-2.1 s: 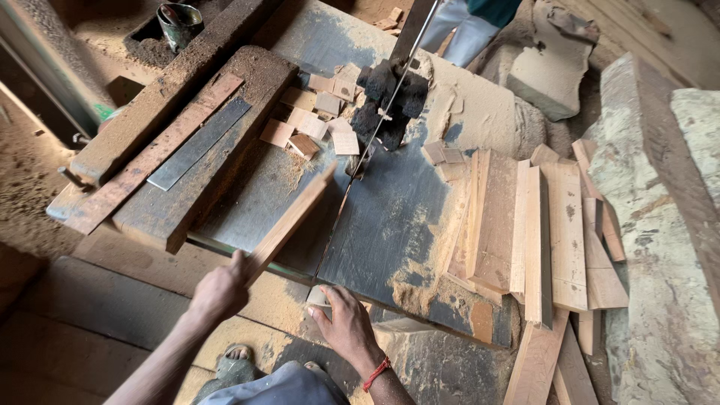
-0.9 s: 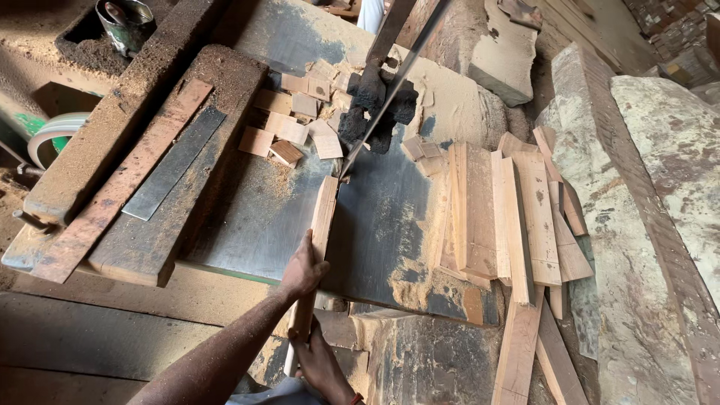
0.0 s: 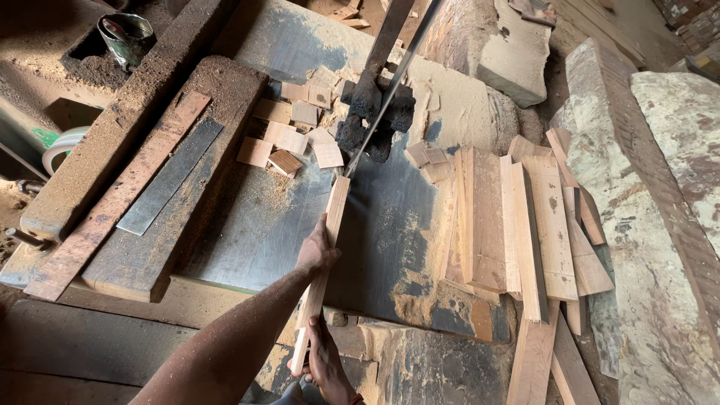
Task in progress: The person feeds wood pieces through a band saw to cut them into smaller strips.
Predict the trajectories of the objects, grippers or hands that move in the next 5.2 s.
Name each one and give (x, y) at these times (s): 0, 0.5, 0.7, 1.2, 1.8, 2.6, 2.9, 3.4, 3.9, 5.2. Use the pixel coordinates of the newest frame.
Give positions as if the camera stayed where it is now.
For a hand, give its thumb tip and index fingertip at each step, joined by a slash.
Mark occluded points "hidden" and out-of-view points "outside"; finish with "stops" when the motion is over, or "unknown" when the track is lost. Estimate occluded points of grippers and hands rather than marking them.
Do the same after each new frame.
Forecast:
notched light wooden strip: (319, 273) (320, 273) (319, 272) (322, 266) (321, 265) (322, 259) (320, 262) (319, 261) (320, 259) (323, 250)
left hand: (334, 252)/(320, 211) (333, 251)/(320, 210) (334, 250)/(321, 209) (334, 247)/(321, 207) (335, 244)/(322, 205) (337, 238)/(323, 201) (334, 240)/(320, 202) (334, 240)/(319, 203) (336, 239)/(320, 201) (336, 231)/(320, 195)
right hand: (316, 317)/(315, 319) (315, 315)/(310, 319) (316, 312)/(306, 319) (316, 309)/(309, 310) (318, 307)/(313, 306) (318, 301)/(317, 297) (317, 305)/(316, 304) (316, 302)/(309, 302) (316, 300)/(312, 300) (317, 292)/(316, 292)

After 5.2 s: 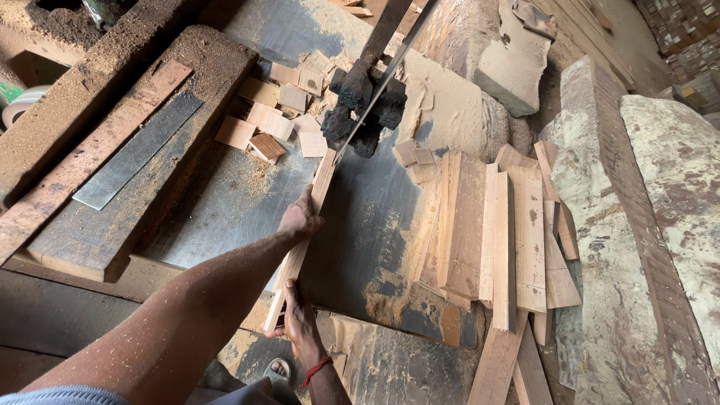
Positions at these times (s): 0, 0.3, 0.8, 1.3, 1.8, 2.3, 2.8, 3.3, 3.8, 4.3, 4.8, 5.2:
notched light wooden strip: (302, 240) (301, 240) (301, 236) (301, 233) (293, 264) (302, 276) (304, 269) (304, 265) (304, 264) stops
left hand: (318, 221)/(304, 182) (318, 219)/(305, 181) (318, 217)/(306, 180) (318, 215)/(306, 177) (311, 239)/(292, 204) (322, 253)/(303, 215) (321, 246)/(305, 208) (321, 245)/(305, 206) (320, 243)/(304, 205) (319, 242)/(305, 203) stops
right hand: (292, 283)/(291, 282) (291, 281)/(288, 283) (291, 277)/(288, 277) (293, 272)/(291, 273) (290, 308)/(289, 310) (297, 325)/(294, 321) (298, 316)/(297, 307) (297, 311)/(299, 306) (299, 310)/(295, 305) (298, 307)/(294, 303) (298, 304)/(300, 300) (297, 301)/(295, 300)

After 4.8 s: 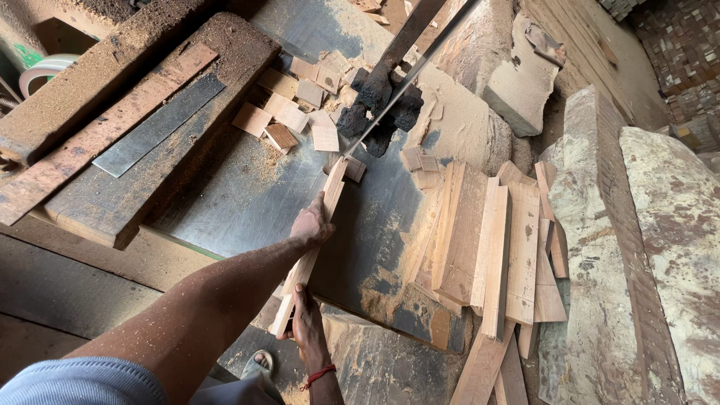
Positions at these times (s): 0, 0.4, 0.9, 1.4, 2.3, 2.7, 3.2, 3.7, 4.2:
notched light wooden strip: (311, 246) (312, 245) (312, 243) (313, 241) (313, 234) (314, 232) (315, 229) stops
left hand: (328, 228)/(317, 190) (328, 227)/(318, 190) (328, 224)/(318, 189) (330, 222)/(318, 190) (333, 214)/(323, 185) (333, 213)/(322, 184) (334, 211)/(322, 181) stops
right hand: (303, 286)/(303, 284) (303, 283)/(298, 284) (304, 283)/(304, 283) (305, 279)/(305, 278) (307, 269)/(300, 273) (306, 268)/(300, 270) (308, 265)/(302, 266) (307, 262)/(304, 261) (308, 259)/(306, 258)

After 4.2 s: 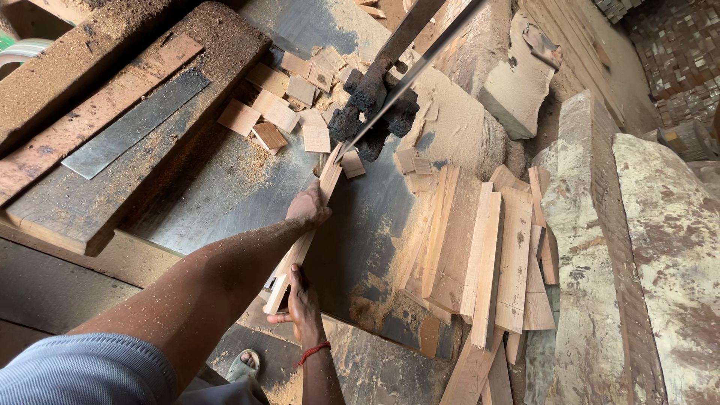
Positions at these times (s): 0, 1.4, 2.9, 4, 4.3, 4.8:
notched light wooden strip: (304, 228) (293, 269) (273, 269) (272, 260) (278, 252) (282, 245)
left hand: (326, 211)/(314, 180) (318, 249)/(301, 213) (295, 261)/(279, 216) (287, 247)/(278, 207) (295, 243)/(285, 198) (299, 237)/(290, 194)
right hand: (296, 266)/(294, 264) (281, 314)/(276, 309) (256, 334)/(271, 314) (250, 312)/(258, 301) (256, 302)/(268, 287) (263, 292)/(271, 279)

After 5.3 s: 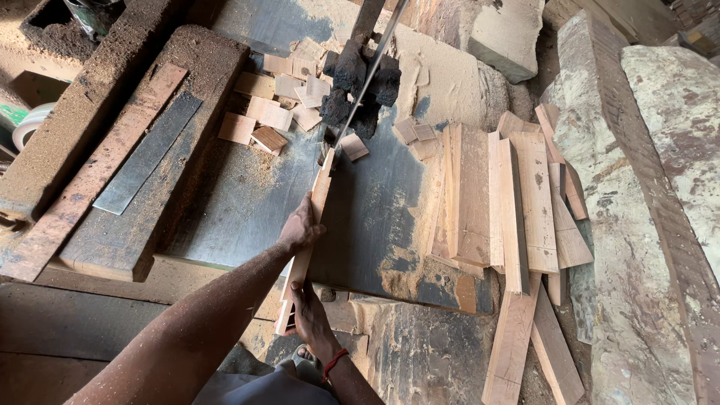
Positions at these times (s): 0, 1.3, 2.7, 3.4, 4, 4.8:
notched light wooden strip: (306, 240) (305, 239) (310, 232) (306, 229) (315, 232) (521, 352)
left hand: (321, 230)/(304, 190) (320, 224)/(305, 190) (325, 216)/(307, 181) (324, 213)/(306, 178) (326, 219)/(308, 189) (438, 400)/(481, 377)
right hand: (295, 284)/(297, 274) (298, 282)/(304, 274) (302, 268)/(303, 265) (300, 262)/(299, 266) (333, 288)/(327, 285) (463, 250)/(470, 250)

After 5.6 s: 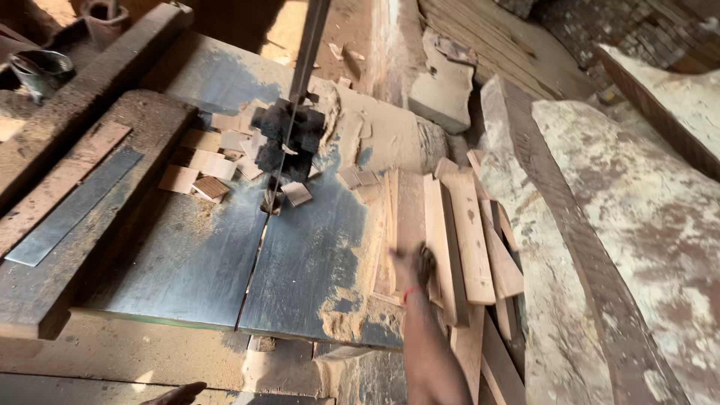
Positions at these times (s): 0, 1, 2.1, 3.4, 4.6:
wide wooden plank: (409, 231) (407, 251) (250, 319) (255, 294) (254, 287)
left hand: (209, 396)/(209, 375) (230, 388)/(238, 366) (286, 288)/(263, 255) (284, 268)/(270, 249) (285, 265)/(263, 237)
right hand: (386, 246)/(428, 237) (431, 284)/(443, 263) (255, 367)/(259, 353) (265, 344)/(270, 339) (266, 337)/(272, 333)

